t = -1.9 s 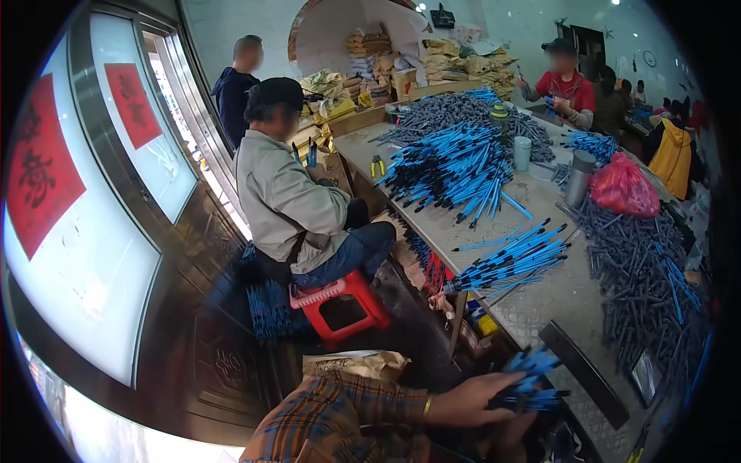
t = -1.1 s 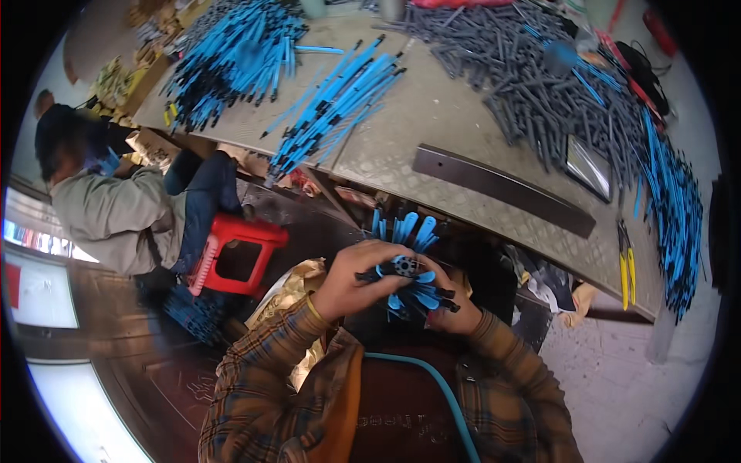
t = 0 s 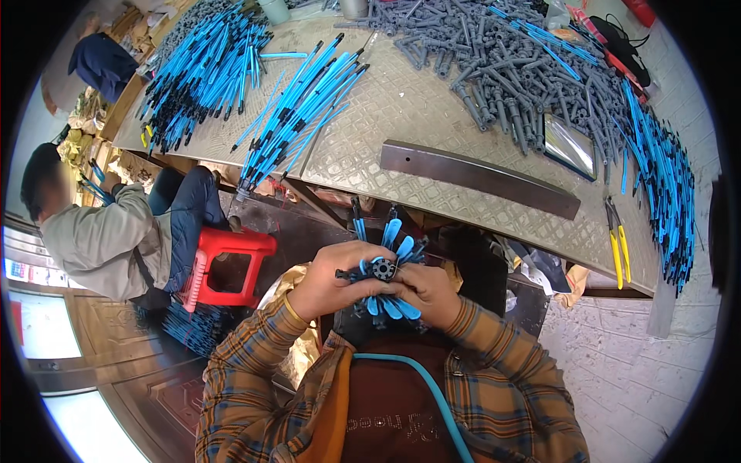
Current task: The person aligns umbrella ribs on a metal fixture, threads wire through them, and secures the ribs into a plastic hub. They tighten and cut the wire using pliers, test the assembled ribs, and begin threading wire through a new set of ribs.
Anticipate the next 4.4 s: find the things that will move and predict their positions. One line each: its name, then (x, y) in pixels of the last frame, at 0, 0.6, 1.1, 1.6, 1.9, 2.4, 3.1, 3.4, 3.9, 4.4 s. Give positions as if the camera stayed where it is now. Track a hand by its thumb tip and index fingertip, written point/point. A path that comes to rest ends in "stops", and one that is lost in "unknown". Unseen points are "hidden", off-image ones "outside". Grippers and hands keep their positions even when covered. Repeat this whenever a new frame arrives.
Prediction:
blue umbrella rib assembly with grey hub: (384, 269) (383, 284) (381, 284) (379, 267) (396, 268) (385, 273) (385, 277) (385, 279) (361, 278) (369, 277)
yellow-handled pliers: (616, 238) (616, 238) (616, 238) (616, 238) (620, 233) (452, 287) (437, 279) (442, 284) (443, 305) (440, 316)
left hand: (387, 284)/(388, 262) (395, 296)/(390, 277) (389, 295)/(389, 279) (396, 289)/(399, 277) (407, 289)/(408, 280) (402, 306)/(415, 274) unknown
right hand: (391, 289)/(392, 282) (395, 297)/(397, 287) (400, 294)/(400, 279) (557, 247)/(568, 236) (617, 246)/(624, 245) (484, 306)/(477, 282) (473, 286)/(466, 265) (469, 305)/(471, 287) (444, 342)/(418, 323) (449, 335)/(423, 310)

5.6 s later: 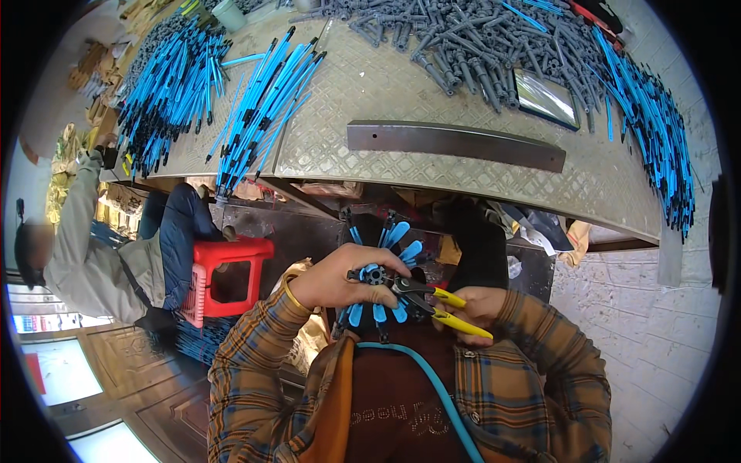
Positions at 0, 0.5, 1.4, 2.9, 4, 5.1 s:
blue umbrella rib assembly with grey hub: (376, 273) (374, 269) (376, 274) (292, 93) stops
yellow-handled pliers: (438, 306) (440, 293) (433, 299) (601, 173) (610, 179) (610, 179)
left hand: (395, 310)/(404, 271) (393, 306)/(406, 266) (392, 308)/(407, 272) (307, 9)/(293, 7) (241, 119)/(240, 95) (412, 119)/(415, 96)
right hand: (464, 325)/(433, 321) (457, 309)/(444, 311) (450, 308)/(439, 315) (602, 193)/(612, 193) (635, 119)/(641, 124) (642, 56)/(640, 47)

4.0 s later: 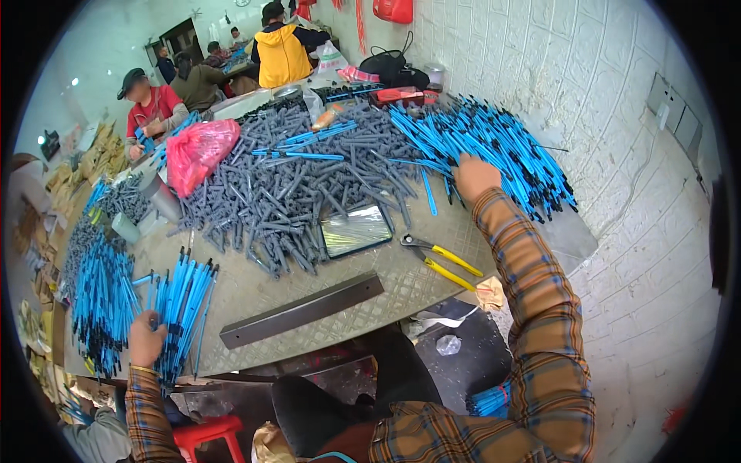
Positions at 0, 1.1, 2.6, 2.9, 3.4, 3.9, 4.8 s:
bunch of loose blue umbrella ribs: hidden (396, 85) (290, 298) (293, 372) (283, 282) (296, 336) (255, 281)
left hand: (160, 333)/(153, 313) (246, 322)/(240, 307) (232, 307)/(241, 296) (244, 385)/(265, 384) (272, 254)/(273, 237) (263, 331)/(268, 315) (245, 237)/(241, 239)
right hand: (457, 168)/(466, 166) (428, 109)/(426, 100) (405, 318)/(374, 297) (493, 174)/(493, 167) (445, 272)/(437, 251) (421, 177)/(430, 167) (418, 297)/(409, 284)

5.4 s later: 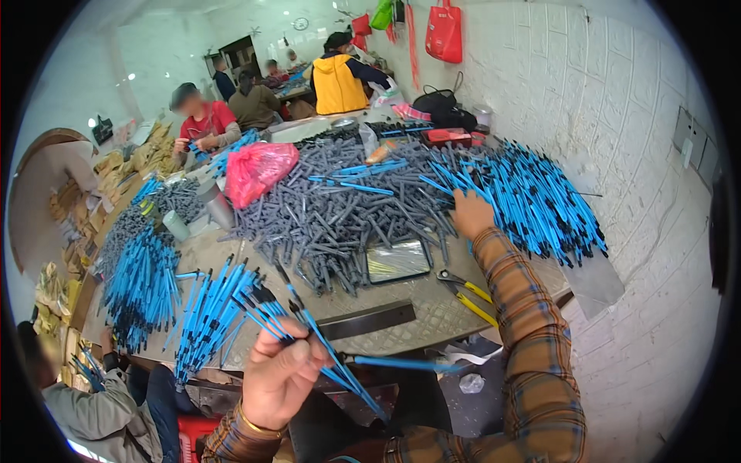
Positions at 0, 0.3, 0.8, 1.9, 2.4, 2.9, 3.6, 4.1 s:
bunch of loose blue umbrella ribs: (310, 345) (294, 348) (291, 331) (288, 364) (281, 316) (283, 326) (302, 378) (304, 369)
left hand: (291, 344)/(297, 335) (293, 348)/(299, 337) (293, 317)/(296, 306) (276, 370)/(290, 359) (295, 303)/(295, 287) (288, 311)/(277, 302) (289, 392)/(309, 380) (305, 388)/(320, 350)
right hand: (451, 209)/(458, 197) (459, 200)/(466, 202) (431, 216)/(438, 220) (482, 215)/(487, 213) (423, 305)/(425, 306) (380, 362)/(377, 352) (514, 222)/(523, 223) (517, 195)/(519, 196)

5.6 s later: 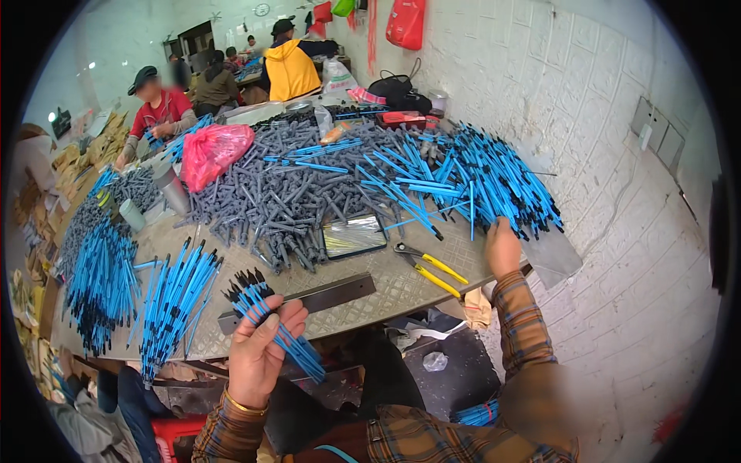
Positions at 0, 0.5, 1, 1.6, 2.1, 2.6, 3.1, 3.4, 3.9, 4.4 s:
bunch of loose blue umbrella ribs: (273, 325) (253, 316) (234, 325) (275, 355) (262, 309) (264, 327) (241, 413) (259, 448) (231, 438) (211, 424)
left hand: (270, 317)/(277, 297) (248, 299)/(252, 278) (229, 307)/(225, 298) (277, 366)/(279, 355) (265, 292)/(261, 282) (252, 318)/(250, 316) (253, 433)/(261, 414) (226, 414)/(241, 399) (222, 412)/(255, 412) (209, 439)/(233, 430)
right hand: (490, 225)/(496, 225) (437, 280)/(432, 296) (428, 314)/(421, 318) (424, 231)/(427, 226) (366, 291)/(365, 289) (351, 363)/(344, 338) (358, 425)/(345, 404) (324, 460)/(285, 401) (278, 450)/(228, 385) (220, 409)/(195, 377)

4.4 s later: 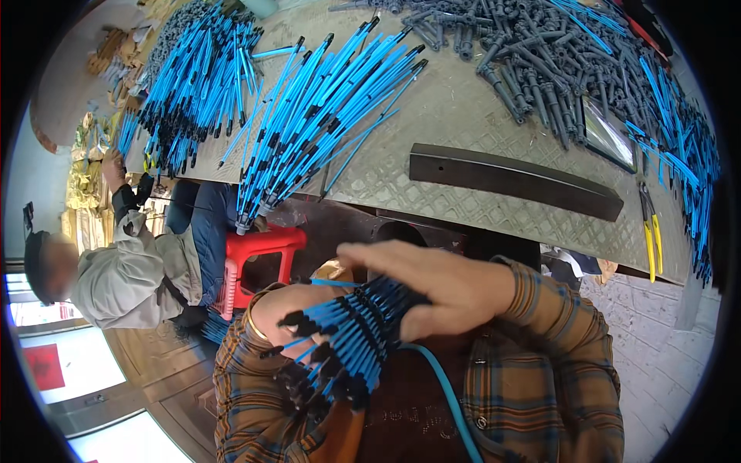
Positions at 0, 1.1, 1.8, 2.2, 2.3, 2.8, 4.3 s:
bunch of loose blue umbrella ribs: (350, 333) (440, 350) (497, 252) (507, 227) (512, 226) (503, 223) (503, 229)
thin metal wire: hidden hidden hidden hidden hidden (561, 207) (566, 228)
left hand: (333, 349)/(365, 325) (462, 350)/(488, 374) (507, 283)/(524, 270) (521, 254)/(533, 230) (529, 243)/(536, 220) (517, 239)/(526, 219) (516, 254)/(528, 236)
right hand: (397, 338)/(347, 250) (526, 329)/(449, 255) (602, 132)/(607, 128) (610, 124)/(612, 123) (613, 126)/(615, 125) (586, 224)/(587, 209) (586, 244)/(587, 233)

